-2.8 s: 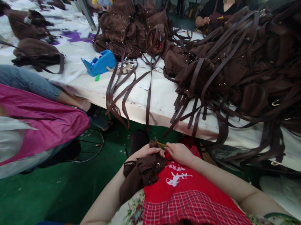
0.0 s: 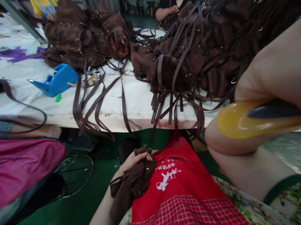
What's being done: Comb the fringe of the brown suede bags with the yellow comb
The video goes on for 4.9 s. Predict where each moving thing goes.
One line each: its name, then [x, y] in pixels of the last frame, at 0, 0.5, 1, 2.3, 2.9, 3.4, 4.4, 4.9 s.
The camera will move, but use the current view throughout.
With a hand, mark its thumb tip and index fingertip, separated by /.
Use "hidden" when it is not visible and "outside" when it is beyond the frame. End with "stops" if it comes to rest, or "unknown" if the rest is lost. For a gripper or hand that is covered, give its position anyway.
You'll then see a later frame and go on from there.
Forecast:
yellow comb: hidden hidden [235, 75] [143, 136] [138, 157] [136, 150] [141, 141] [135, 142]
brown suede fringed bag: [133, 181] [137, 173] [119, 190] [128, 162] [128, 170] [125, 177] [132, 190] [132, 189]
left hand: [149, 153]/[151, 161] [150, 152]/[152, 160] [124, 145]/[129, 152] unknown

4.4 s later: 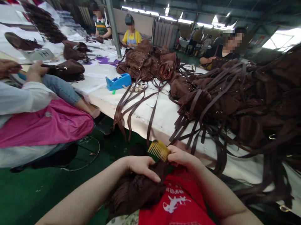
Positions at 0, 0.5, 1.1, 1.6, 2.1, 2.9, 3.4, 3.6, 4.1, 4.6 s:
yellow comb: [159, 150] [154, 148] [151, 160] [160, 161] [153, 167] [155, 161] [163, 157] [166, 156] [153, 162] [168, 164]
left hand: [161, 182]/[161, 181] [152, 166]/[151, 173] [159, 168]/[156, 180] [165, 174]/[162, 181] [158, 172]/[159, 173] [158, 165]/[155, 175] [159, 167]/[155, 178] [156, 164]/[153, 173] [155, 166]/[155, 177] [158, 168]/[153, 177]
right hand: [168, 161]/[166, 164] [161, 155]/[157, 153] [159, 162]/[160, 164] [166, 161]/[167, 165] [161, 168]/[162, 170] [161, 163]/[164, 165] unknown

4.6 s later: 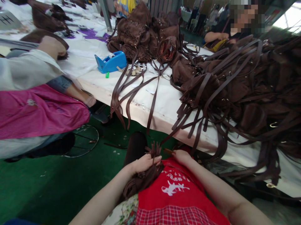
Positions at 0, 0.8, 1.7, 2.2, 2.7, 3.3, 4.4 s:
yellow comb: [169, 151] [157, 151] [160, 147] [164, 141] [156, 151] [151, 163] [154, 163]
brown suede fringed bag: [143, 176] [141, 177] [142, 175] [138, 172] [138, 173] [138, 175] [138, 177]
left hand: [161, 157]/[156, 165] [161, 155]/[157, 161] [161, 155]/[157, 162] [149, 145]/[148, 152] [147, 144]/[148, 146] [146, 142]/[144, 148] [154, 143]/[163, 155]
right hand: [171, 151]/[173, 155] [165, 155]/[166, 156] [167, 151]/[167, 153] [162, 155]/[160, 147] [157, 168]/[156, 157] [160, 181]/[154, 175] [161, 180]/[158, 175]

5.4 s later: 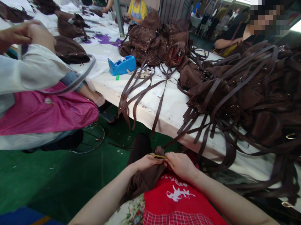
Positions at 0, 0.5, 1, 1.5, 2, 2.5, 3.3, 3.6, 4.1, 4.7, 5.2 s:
yellow comb: [157, 156] [158, 152] [161, 157] [168, 149] [163, 156] [173, 145] [163, 158] [174, 146] [164, 158] stops
left hand: [165, 162]/[166, 165] [169, 162]/[166, 172] [167, 162]/[165, 168] [167, 161]/[165, 170] [167, 163]/[166, 172] [168, 163]/[166, 174] [166, 164]/[168, 172] [166, 166]/[167, 172] [167, 166]/[169, 171] [166, 165]/[167, 173] [167, 164]/[166, 173]
right hand: [167, 160]/[167, 162] [166, 156]/[167, 158] [170, 161]/[169, 160] [176, 154]/[173, 154] [171, 160]/[173, 162] [180, 150]/[181, 151] [171, 161]/[173, 163] [179, 149]/[181, 151] [172, 159]/[173, 159] [174, 165]/[173, 165] [173, 162]/[173, 161]

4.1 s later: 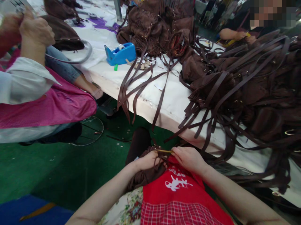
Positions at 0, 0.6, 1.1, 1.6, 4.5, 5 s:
yellow comb: [165, 151] [166, 154] [165, 152] [173, 141] hidden hidden
brown suede fringed bag: [211, 91] [211, 91] [211, 91] [211, 91] [237, 88] [227, 93]
left hand: [168, 160]/[170, 164] [168, 159]/[168, 166] [169, 158]/[167, 166] [168, 154]/[165, 163] [220, 87]/[205, 78] [210, 91]/[210, 83]
right hand: [173, 153]/[174, 153] [175, 158]/[174, 159] [174, 156]/[174, 154] [180, 146]/[179, 150] unknown

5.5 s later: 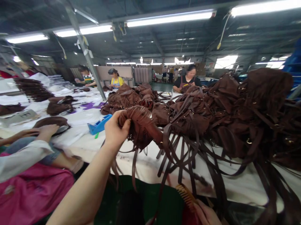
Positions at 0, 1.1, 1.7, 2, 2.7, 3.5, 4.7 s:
yellow comb: hidden [134, 209] [140, 218] [139, 205] [140, 222] [148, 188] [156, 206]
brown suede fringed bag: [140, 126] outside outside outside outside outside outside
left hand: [129, 121]/[128, 114] outside/[140, 218] outside/[136, 215] outside/[138, 223] outside outside outside

